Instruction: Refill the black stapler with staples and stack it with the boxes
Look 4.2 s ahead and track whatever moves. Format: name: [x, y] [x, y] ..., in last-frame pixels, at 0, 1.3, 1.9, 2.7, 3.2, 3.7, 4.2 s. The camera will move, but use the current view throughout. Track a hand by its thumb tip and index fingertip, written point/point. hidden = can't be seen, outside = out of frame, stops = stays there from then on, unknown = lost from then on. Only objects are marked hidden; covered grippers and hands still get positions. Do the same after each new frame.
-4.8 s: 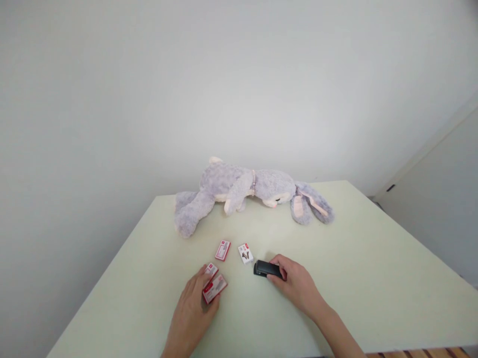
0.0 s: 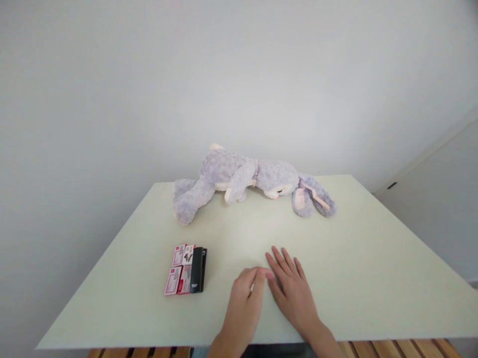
black stapler: [198, 270] [230, 259] [260, 255] [272, 255] stops
red staple box with a staple picture: [184, 279] [184, 279] [184, 279] [239, 297] [276, 282] [259, 287] [278, 285]
left hand: [264, 269]/[275, 272] [229, 314]/[240, 314] [248, 284]/[252, 262] [234, 309]/[241, 294] [258, 291]/[261, 273] [258, 293]/[261, 272] [253, 284]/[255, 273]
right hand: [274, 277]/[267, 255] [235, 267]/[221, 248] [271, 244]/[268, 241] [272, 291]/[267, 295] [289, 273]/[292, 278] [269, 282]/[266, 287] [292, 285]/[285, 268]

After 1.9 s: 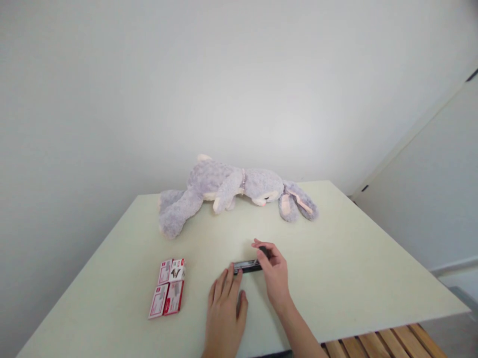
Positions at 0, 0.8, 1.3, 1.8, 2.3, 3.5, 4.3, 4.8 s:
black stapler: [250, 264] [262, 262] [262, 262] [262, 262] [262, 262] [263, 266] [264, 264] [245, 271]
red staple box with a staple picture: [174, 297] [230, 309] [266, 289] [249, 295] [266, 290] [263, 298] stops
left hand: [239, 295]/[243, 271] [226, 324]/[233, 306] [249, 301]/[251, 282] [250, 303]/[252, 280] [244, 294]/[246, 282] [243, 280]/[243, 271] [243, 280]/[243, 269] [240, 280]/[239, 268]
right hand: [260, 251]/[257, 248] [263, 299]/[259, 305] [278, 279]/[282, 283] [260, 290]/[257, 296] [282, 291]/[275, 274] [254, 274]/[249, 274] [281, 262]/[277, 256] [255, 277]/[249, 269]

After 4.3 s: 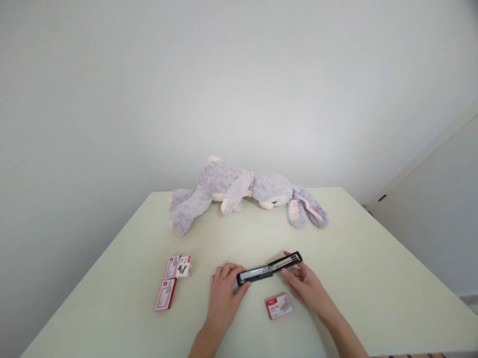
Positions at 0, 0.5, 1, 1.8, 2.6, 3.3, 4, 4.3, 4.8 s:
black stapler: [269, 268] [250, 274] [277, 264] [260, 282] stops
red staple box with a staple picture: [279, 306] [279, 306] [275, 306] [251, 290] [251, 290] hidden hidden hidden hidden
red-bordered white staple box: [166, 294] [166, 294] [166, 294] [166, 294] [241, 287] [250, 293] [250, 293] [250, 293] hidden
red-bordered white staple box: [173, 266] [173, 266] [173, 266] [173, 266] [173, 266] [173, 266] [171, 302] [238, 298] [249, 294]
left hand: [247, 283]/[247, 272] [244, 283]/[244, 271] [263, 324]/[284, 295] [204, 289]/[200, 273] [236, 302]/[244, 274] [248, 298]/[243, 261] [172, 309]/[173, 288] [230, 316]/[242, 283] [250, 313]/[258, 278]
right hand: [287, 269]/[283, 262] [259, 281]/[254, 272] [274, 264]/[274, 250] [258, 281]/[257, 264] [257, 280]/[258, 263] [256, 282]/[257, 264] [256, 282]/[257, 264] [255, 283]/[257, 264] [262, 278]/[258, 264]

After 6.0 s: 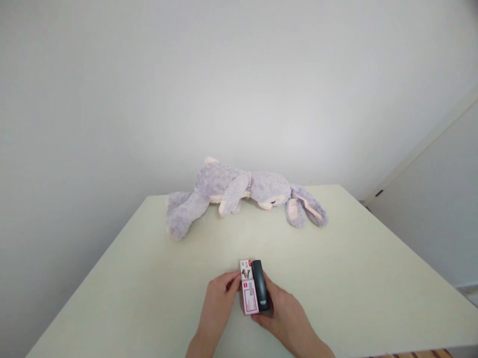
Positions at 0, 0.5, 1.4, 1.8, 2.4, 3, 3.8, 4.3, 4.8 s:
black stapler: [260, 284] [285, 277] [328, 265] stops
red-bordered white staple box: [249, 297] [276, 287] [321, 274] stops
small white box with a black picture: [246, 270] [271, 263] [309, 253] stops
left hand: [241, 277]/[247, 271] [271, 280]/[276, 272] [241, 280]/[243, 262] [237, 292]/[238, 268] [237, 291]/[238, 267] [240, 293]/[239, 267] stops
right hand: [261, 315]/[258, 268] [288, 304]/[280, 270] [304, 298]/[302, 296] [253, 292]/[252, 265] stops

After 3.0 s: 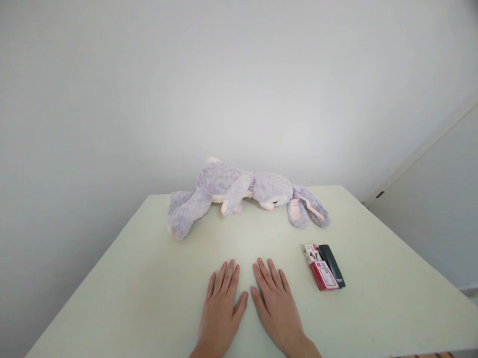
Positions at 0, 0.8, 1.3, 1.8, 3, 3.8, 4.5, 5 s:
black stapler: [332, 266] [332, 266] [332, 266] [332, 266] [332, 266] [248, 278] [276, 282] [275, 282]
red-bordered white staple box: [325, 275] [325, 275] [325, 275] [325, 275] [325, 275] [236, 287] [222, 262] [224, 259]
small white box with a black picture: [312, 254] [312, 254] [312, 254] [312, 254] [312, 254] [235, 264] [241, 261] [241, 261]
right hand: [255, 290]/[254, 265] [255, 291]/[254, 265] [253, 293]/[253, 266] [253, 294]/[253, 266] [336, 248]/[330, 242] [246, 275]/[247, 273] [275, 279]/[273, 269] [274, 282]/[272, 269]

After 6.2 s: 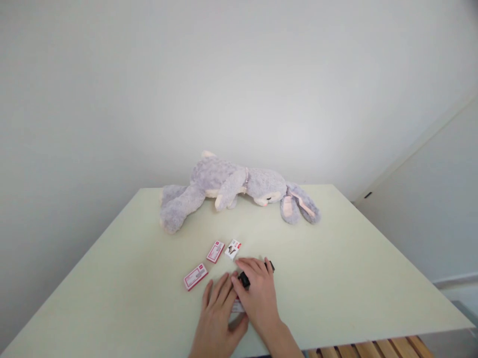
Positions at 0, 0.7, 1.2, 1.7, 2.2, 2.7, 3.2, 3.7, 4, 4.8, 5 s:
black stapler: [252, 274] [264, 270] [267, 269] [267, 269] [267, 269] [267, 269] [267, 269] [267, 269] [267, 268] [249, 264] [250, 265]
red staple box with a staple picture: [238, 304] [242, 297] [250, 296] [254, 292] [244, 292] [237, 296] [254, 291] [249, 295] [251, 294] [252, 300] [212, 296]
left hand: [238, 314]/[243, 282] [230, 307]/[239, 285] [237, 304]/[245, 290] [236, 306]/[240, 289] [234, 305]/[241, 285] [235, 304]/[239, 290] [231, 297]/[234, 287] [238, 295]/[241, 292] [248, 299]/[249, 280] [246, 311]/[249, 293] [214, 301]/[212, 289]
right hand: [238, 277]/[234, 263] [295, 251]/[292, 245] [260, 291]/[261, 300] [265, 290]/[268, 293] [247, 276]/[243, 277] [245, 302]/[240, 303] [271, 287]/[274, 299] [263, 288]/[267, 303] [281, 273]/[282, 271] [247, 270]/[253, 267] [250, 270]/[256, 266]

